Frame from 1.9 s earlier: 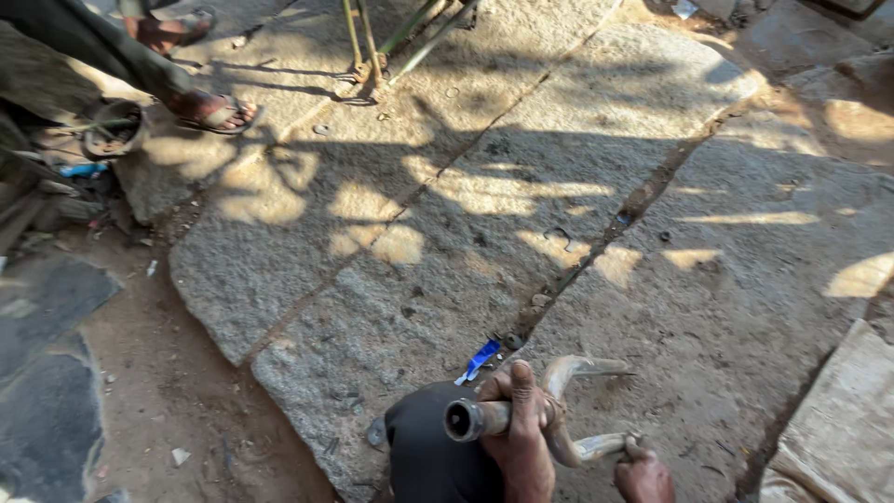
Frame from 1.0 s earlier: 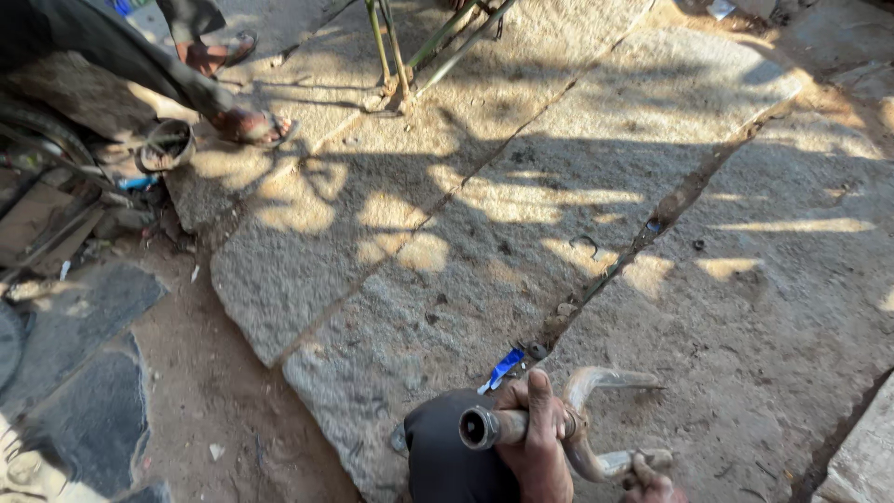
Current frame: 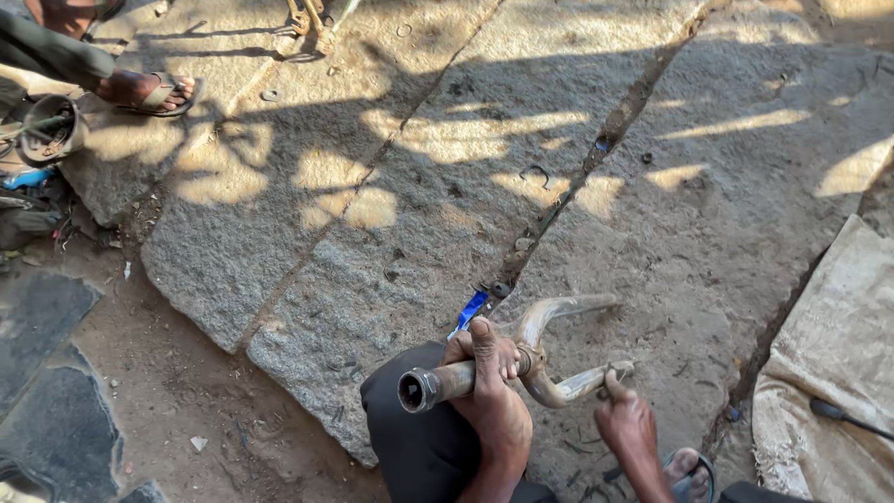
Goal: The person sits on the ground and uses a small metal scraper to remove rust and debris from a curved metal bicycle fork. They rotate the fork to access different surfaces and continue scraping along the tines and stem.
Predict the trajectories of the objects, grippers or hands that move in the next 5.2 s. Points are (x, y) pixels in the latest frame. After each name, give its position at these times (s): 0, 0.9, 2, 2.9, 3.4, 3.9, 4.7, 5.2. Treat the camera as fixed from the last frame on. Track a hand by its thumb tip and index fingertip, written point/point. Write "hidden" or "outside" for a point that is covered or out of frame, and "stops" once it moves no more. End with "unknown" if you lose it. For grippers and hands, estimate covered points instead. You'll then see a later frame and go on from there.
small flat brown scraper: (612, 377) (593, 385) (658, 340) (610, 384) (580, 399) (594, 391) (559, 394) (556, 396)
right hand: (601, 409)/(600, 380) (593, 409)/(590, 382) (652, 354)/(657, 337) (611, 391)/(607, 378) (575, 414)/(583, 387) (588, 419)/(582, 374) (554, 412)/(550, 388) (547, 429)/(534, 398)

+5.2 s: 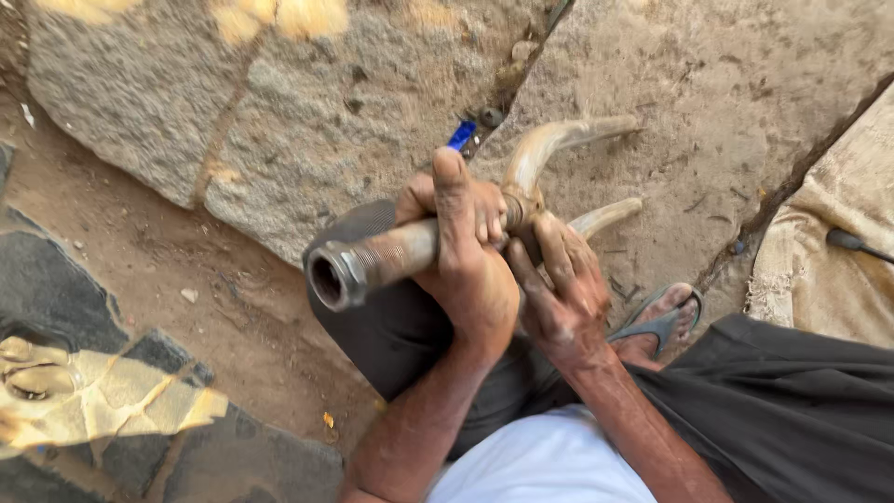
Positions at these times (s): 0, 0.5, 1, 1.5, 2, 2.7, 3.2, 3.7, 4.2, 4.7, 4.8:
rusty metal bicycle fork: (515, 210) (513, 226) (507, 212) (514, 221) (508, 216) (511, 224) (521, 222) (524, 225) (517, 221) (490, 233) (488, 234)
small flat brown scraper: (555, 258) (551, 260) (528, 236) (549, 263) (548, 259) (545, 270) (546, 262) (564, 251) (559, 255) (530, 266) (535, 265)
left hand: (451, 179)/(464, 224) (447, 185)/(458, 230) (436, 184)/(450, 230) (439, 172)/(450, 221) (440, 180)/(455, 231) (444, 191)/(456, 241) (446, 182)/(460, 230) (442, 188)/(459, 231) (449, 187)/(458, 235) (439, 194)/(444, 241) (440, 193)/(450, 244)
right hand: (542, 292)/(528, 262) (533, 286)/(532, 255) (535, 289)/(531, 252) (542, 289)/(530, 252) (543, 297)/(538, 265) (550, 287)/(553, 247) (545, 287)/(545, 248) (546, 281)/(552, 255) (544, 280)/(560, 253) (516, 292)/(550, 251) (513, 288)/(549, 244)

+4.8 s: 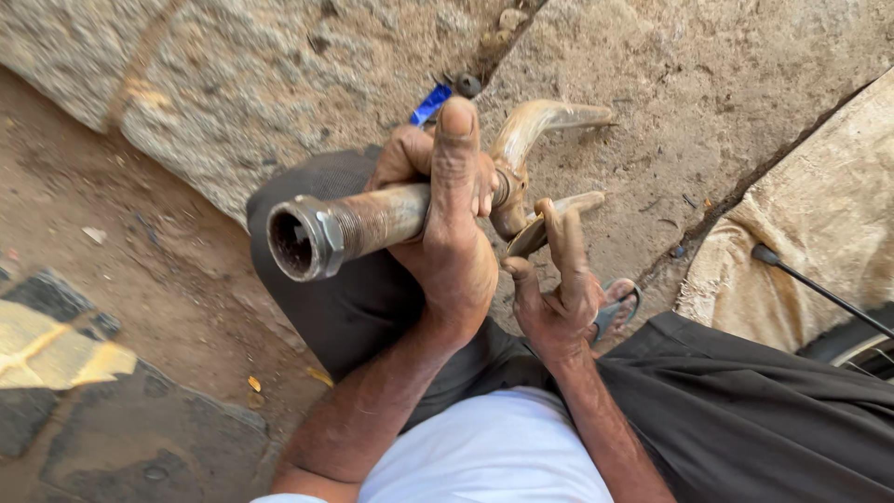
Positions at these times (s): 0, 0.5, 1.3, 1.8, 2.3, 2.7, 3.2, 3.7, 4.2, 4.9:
rusty metal bicycle fork: (503, 186) (513, 194) (543, 175) (552, 185) (557, 170) (559, 166) (553, 172) (563, 164) (560, 192) (558, 189)
small flat brown scraper: (527, 236) (541, 244) (530, 204) (556, 224) (541, 194) (545, 204) (560, 215) (534, 189) (565, 233) (563, 228)
left hand: (459, 128)/(455, 194) (450, 134)/(456, 187) (454, 129)/(476, 198) (462, 121)/(480, 178) (468, 120)/(490, 183) (465, 115)/(490, 178) (459, 126)/(479, 180) (471, 117)/(488, 175) (469, 126)/(490, 188) (466, 127)/(484, 188)
right hand: (500, 259)/(545, 216) (514, 238)/(539, 206) (529, 239)/(545, 216) (541, 231)/(561, 204) (544, 236)/(561, 208) (545, 242)/(563, 210) (536, 231)/(557, 207) (534, 245)/(562, 215) (544, 239)/(563, 210) (536, 241)/(563, 219)

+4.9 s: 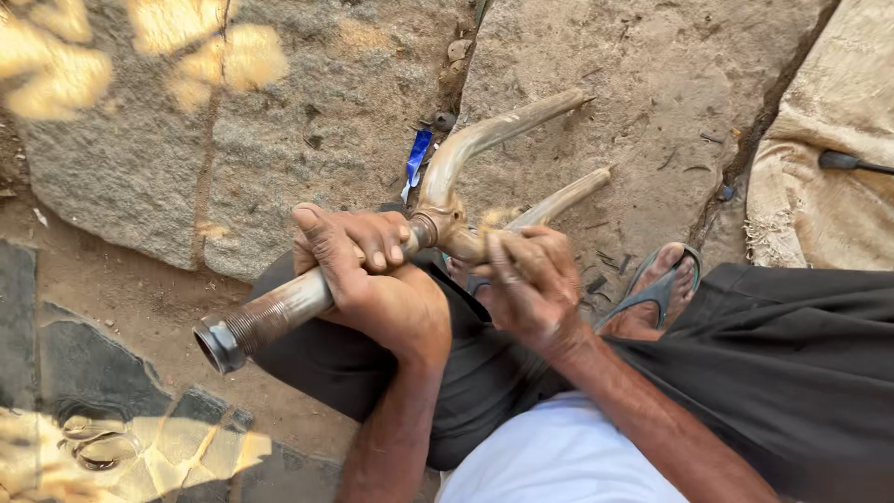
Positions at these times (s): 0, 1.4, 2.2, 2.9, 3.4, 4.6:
rusty metal bicycle fork: (426, 229) (400, 228) (392, 235) (404, 235) (399, 243) (406, 233)
small flat brown scraper: (489, 242) (477, 236) (457, 238) (465, 235) (477, 247) (455, 225)
right hand: (471, 261)/(480, 236) (477, 263)/(482, 243) (467, 262)/(459, 244) (463, 257)/(468, 235) (459, 258)/(474, 224) (466, 260)/(474, 238)

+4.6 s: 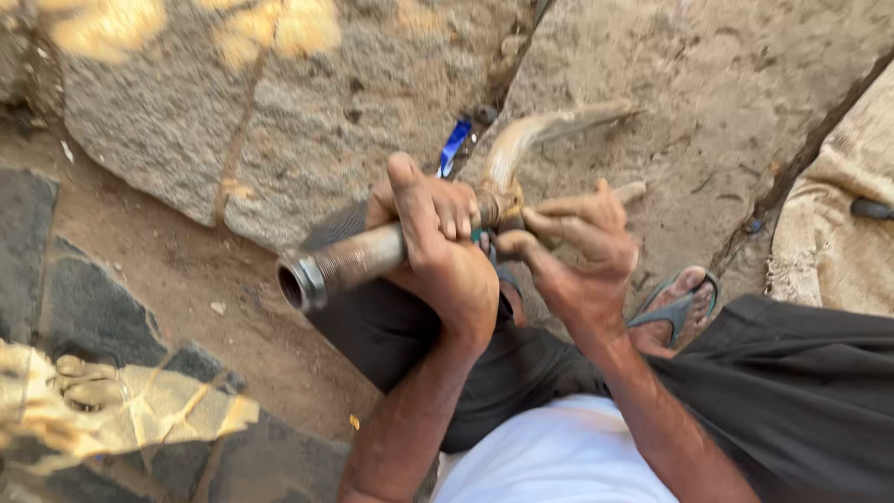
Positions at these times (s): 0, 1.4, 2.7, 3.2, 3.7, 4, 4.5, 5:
rusty metal bicycle fork: (492, 210) (494, 218) (506, 211) (520, 208) stops
small flat brown scraper: (517, 218) (523, 234) (602, 232) (567, 239) (544, 233) (538, 226) (552, 233) (570, 237)
left hand: (401, 178)/(431, 223) (393, 177)/(429, 229) (402, 172)/(432, 224) (406, 167)/(444, 220) stops
right hand: (521, 254)/(535, 232) (522, 250)/(533, 236) (606, 239)/(611, 220) (557, 260)/(564, 230) (557, 269)/(557, 234) (543, 267)/(558, 231) (559, 255)/(564, 224) (554, 262)/(562, 226)

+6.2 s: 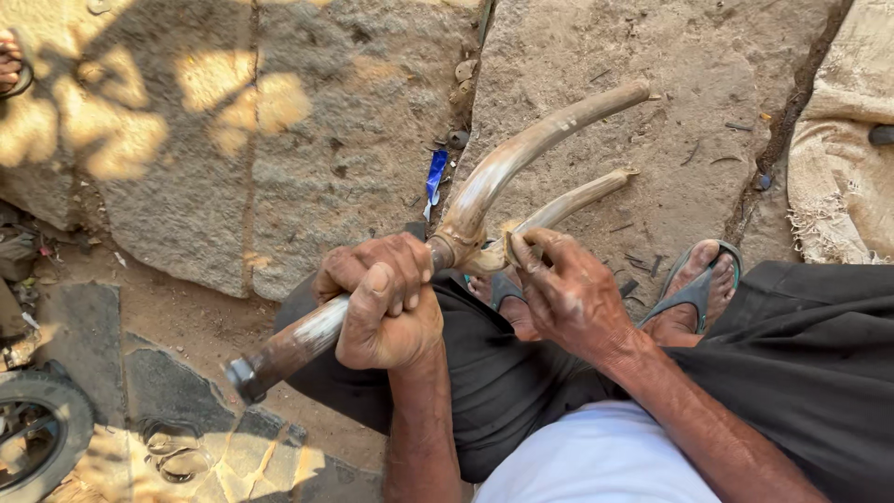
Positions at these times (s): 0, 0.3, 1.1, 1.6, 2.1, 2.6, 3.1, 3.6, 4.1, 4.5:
rusty metal bicycle fork: (444, 250) (444, 246) (439, 252) (408, 267) (393, 276) (377, 281) (387, 279) (387, 272) (392, 261) (395, 266)
small flat brown scraper: (510, 247) (494, 257) (491, 255) (540, 249) (543, 245) (424, 150) (372, 205) (369, 205) (374, 195) (375, 199)
left hand: (374, 278)/(371, 309) (383, 285)/(376, 307) (369, 282)/(369, 311) (354, 274)/(354, 304) (341, 274)/(343, 306) (351, 251)/(334, 241) (355, 239)/(354, 229) (358, 234)/(355, 234) stops
right hand: (516, 282)/(507, 239) (509, 296)/(499, 253) (506, 293)/(496, 254) (564, 253)/(548, 240) (554, 246)/(542, 223) (432, 160)/(455, 107) (386, 222)/(423, 233) (427, 251)/(432, 151) (440, 234)/(449, 133) (441, 245)/(450, 176)

